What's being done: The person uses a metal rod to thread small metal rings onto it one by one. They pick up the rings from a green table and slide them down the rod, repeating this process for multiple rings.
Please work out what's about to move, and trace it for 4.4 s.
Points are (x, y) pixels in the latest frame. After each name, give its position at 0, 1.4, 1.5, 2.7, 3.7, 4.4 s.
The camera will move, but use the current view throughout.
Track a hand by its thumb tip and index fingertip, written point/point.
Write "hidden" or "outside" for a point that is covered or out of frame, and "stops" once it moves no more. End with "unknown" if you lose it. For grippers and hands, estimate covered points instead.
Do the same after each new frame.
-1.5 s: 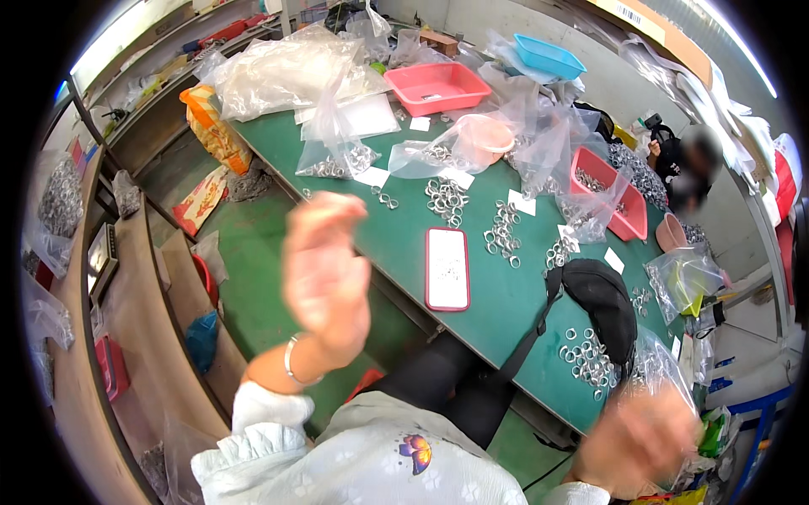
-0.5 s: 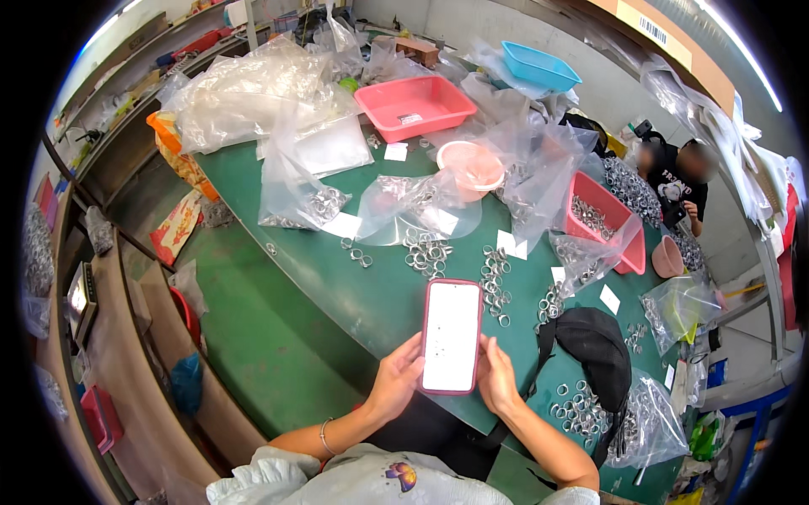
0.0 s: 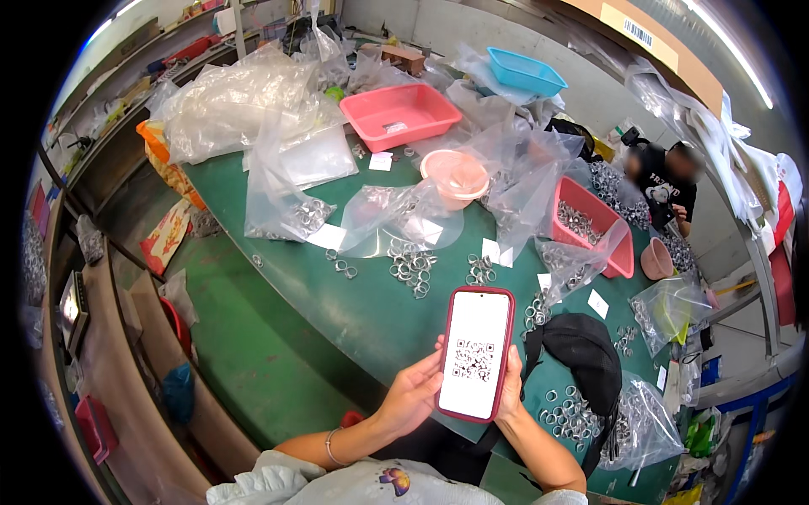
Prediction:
phone in red case: (475, 355) (459, 185) (458, 185) (469, 182) stops
black waist bag: (587, 356) (587, 356) (587, 356) (587, 356) (597, 357) outside
left hand: (444, 372)/(454, 345) (447, 173)/(450, 171) (448, 172)/(450, 170) (518, 354)/(526, 323) (523, 338)/(532, 323) (501, 473)/(521, 433)
right hand: (516, 340)/(458, 327) (465, 206)/(466, 191) (463, 202)/(465, 188) (609, 442)/(629, 424) (631, 371)/(637, 373) outside

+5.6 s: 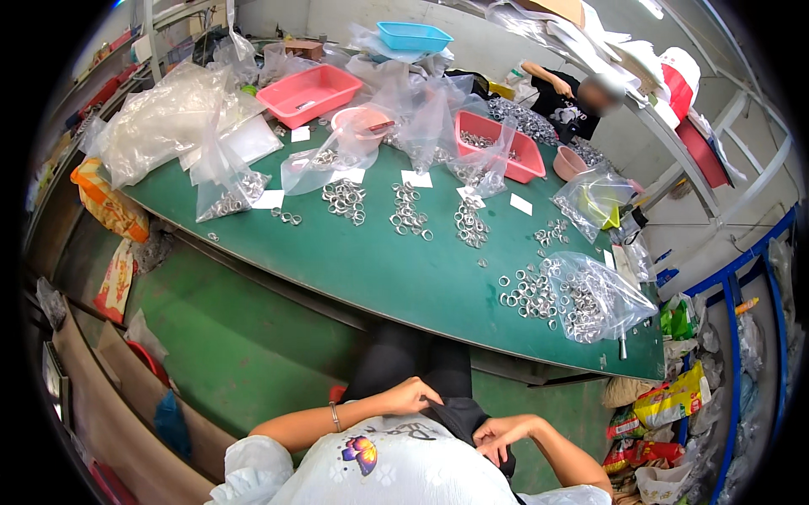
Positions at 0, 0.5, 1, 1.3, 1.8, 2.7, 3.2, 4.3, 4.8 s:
black waist bag: (463, 419) (460, 416) (426, 398) (422, 389) (428, 384) (461, 399) (480, 414) (479, 406) (451, 361)
left hand: (427, 405)/(440, 402) (414, 398)/(424, 394) (310, 415)/(310, 413) (322, 498)/(322, 500) (313, 478)/(315, 481) (289, 454)/(292, 457) (288, 435)/(291, 438) (279, 470)/(286, 474) (311, 438)/(313, 414)
right hand: (473, 452)/(489, 454) (408, 391)/(410, 384) (411, 386)/(415, 385) (415, 378)/(423, 381) (426, 373)/(430, 375) (444, 375)/(442, 377) (470, 387)/(477, 395) (463, 384)/(468, 390) (471, 355)/(454, 369)

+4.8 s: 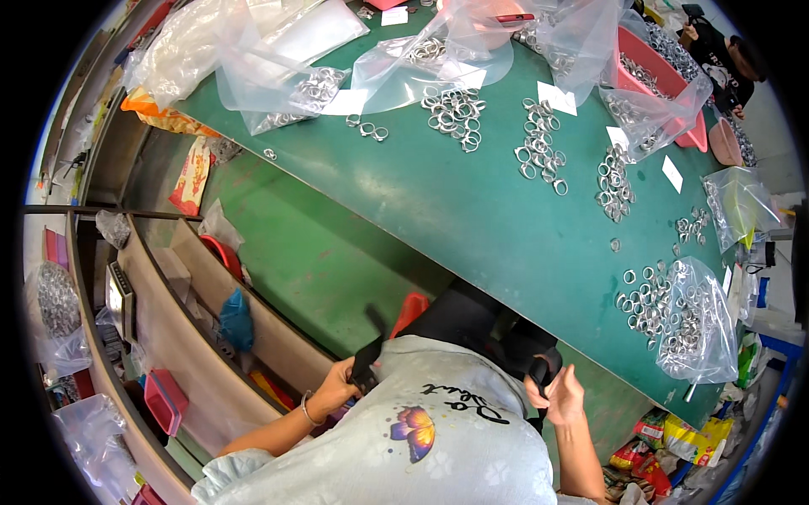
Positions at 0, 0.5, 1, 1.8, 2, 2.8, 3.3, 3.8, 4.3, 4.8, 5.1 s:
black waist bag: (536, 379) (492, 360) (448, 363) (395, 365) (395, 367) (396, 366) (509, 390) (500, 392) (498, 390) (505, 381) (478, 373)
left hand: (363, 386)/(372, 362) (399, 372)/(382, 337) (371, 374)/(354, 334) (359, 369)/(352, 340) (369, 371)/(354, 340) (394, 375)/(364, 333) (387, 354)/(363, 325) (392, 343)/(380, 316) (400, 324)/(393, 298) (406, 329)/(402, 301) (424, 354)/(413, 313)
right hand: (560, 369)/(535, 371) (497, 369)/(479, 345) (450, 372)/(446, 372) (404, 360)/(412, 375) (402, 358)/(409, 375) (404, 357)/(409, 376) (546, 485)/(545, 481) (513, 465)/(497, 467) (636, 482)/(646, 466) (637, 460)/(641, 445) (513, 415)/(517, 392)

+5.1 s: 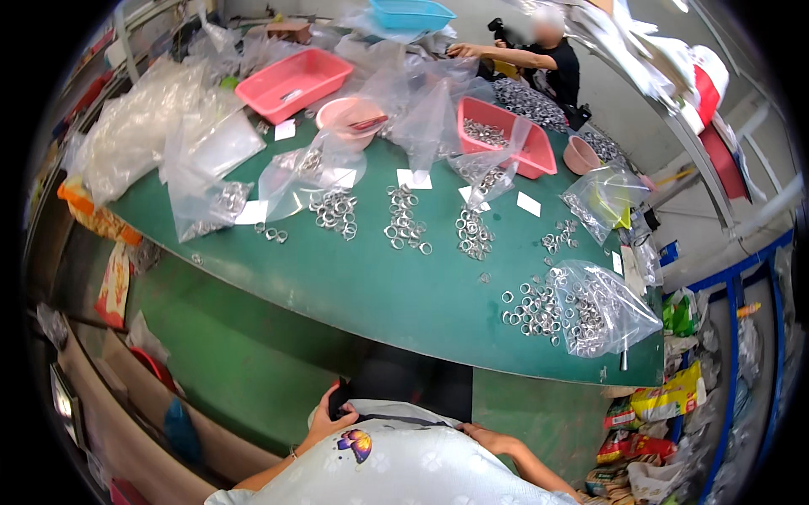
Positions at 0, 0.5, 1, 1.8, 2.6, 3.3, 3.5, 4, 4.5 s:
black waist bag: (411, 420) (411, 413) (444, 415) (329, 432) (450, 453) (470, 438) (475, 446) (455, 437) (465, 435)
left hand: (356, 416)/(337, 385) (378, 413)/(357, 373) (366, 425)/(360, 378) (319, 449)/(314, 439) (295, 454)/(282, 441) (424, 427)/(430, 414) (434, 423)/(434, 418) (429, 431)/(448, 420) (454, 432)/(465, 424)
right hand: (460, 446)/(456, 427) (457, 426)/(460, 420) (476, 416)/(478, 414) (359, 406)/(367, 401) (468, 460)/(451, 462) (479, 447)/(470, 449) (488, 448)/(485, 448) (463, 446)/(464, 433) (473, 440)/(468, 433)

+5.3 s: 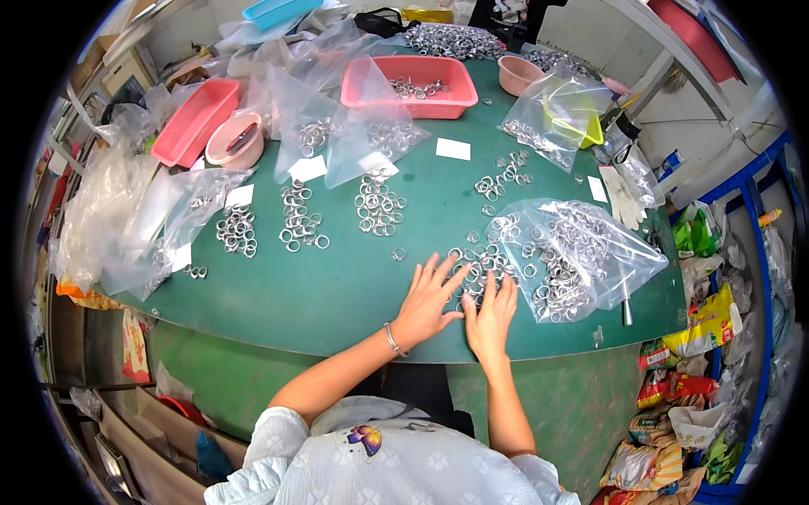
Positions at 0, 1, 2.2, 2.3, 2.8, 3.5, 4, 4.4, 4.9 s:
tapered metal rod: (626, 307) (626, 307) (653, 294) (671, 272) (618, 282) (519, 316) (482, 337) (476, 341) (462, 344)
small silver ring: hidden hidden hidden hidden hidden (448, 296) (441, 282) (446, 297) (460, 340)
left hand: (454, 312)/(467, 270) (443, 292)/(422, 254) (175, 438)/(147, 448) (246, 371)/(232, 367) (392, 345)/(390, 326) (445, 314)/(450, 296) (432, 287)/(431, 281) (437, 304)/(432, 277) (456, 345)/(465, 315)
right hand: (466, 298)/(491, 274) (478, 271)/(477, 253) (647, 304)/(654, 304) (652, 300)/(657, 300) (603, 330)/(603, 321) (520, 368)/(528, 351) (499, 387)/(503, 366) (495, 387)/(500, 364) (489, 396)/(495, 369)

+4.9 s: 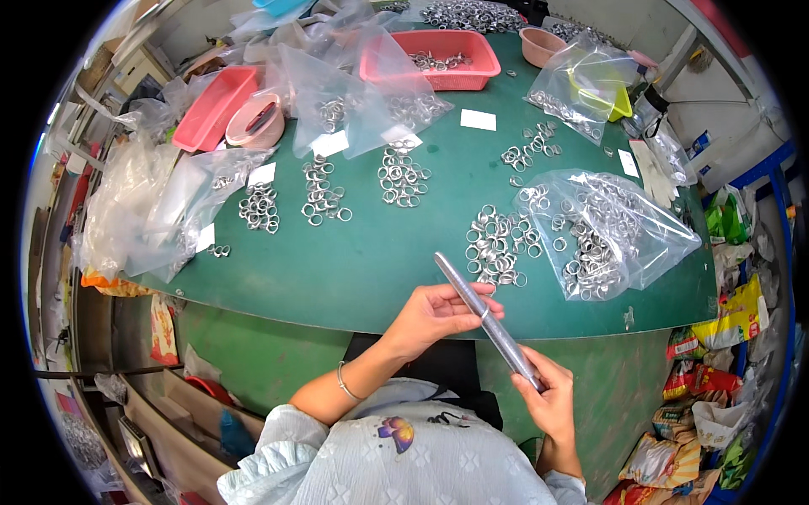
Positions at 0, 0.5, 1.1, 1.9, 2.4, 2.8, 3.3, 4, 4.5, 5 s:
tapered metal rod: (488, 321) (478, 323) (471, 325) (473, 329) (471, 328) (470, 329) (467, 319) (464, 324) (466, 319) (471, 320)
small silver ring: (484, 314) (479, 323) (481, 334) (481, 333) (480, 334) (478, 334) (471, 320) (486, 338) (482, 326) (484, 327)
left hand: (479, 320)/(490, 288) (474, 335)/(490, 301) (475, 348)/(490, 306) (472, 348)/(490, 306) (473, 348)/(490, 306) (470, 348)/(487, 303) (464, 333)/(476, 286) (476, 351)/(492, 309) (476, 342)/(485, 297) (471, 348)/(484, 313)
right hand: (513, 376)/(520, 348) (516, 385)/(514, 354) (515, 390)/(512, 358) (507, 397)/(511, 357) (508, 395)/(510, 357) (505, 397)/(510, 359) (516, 374)/(530, 347) stops

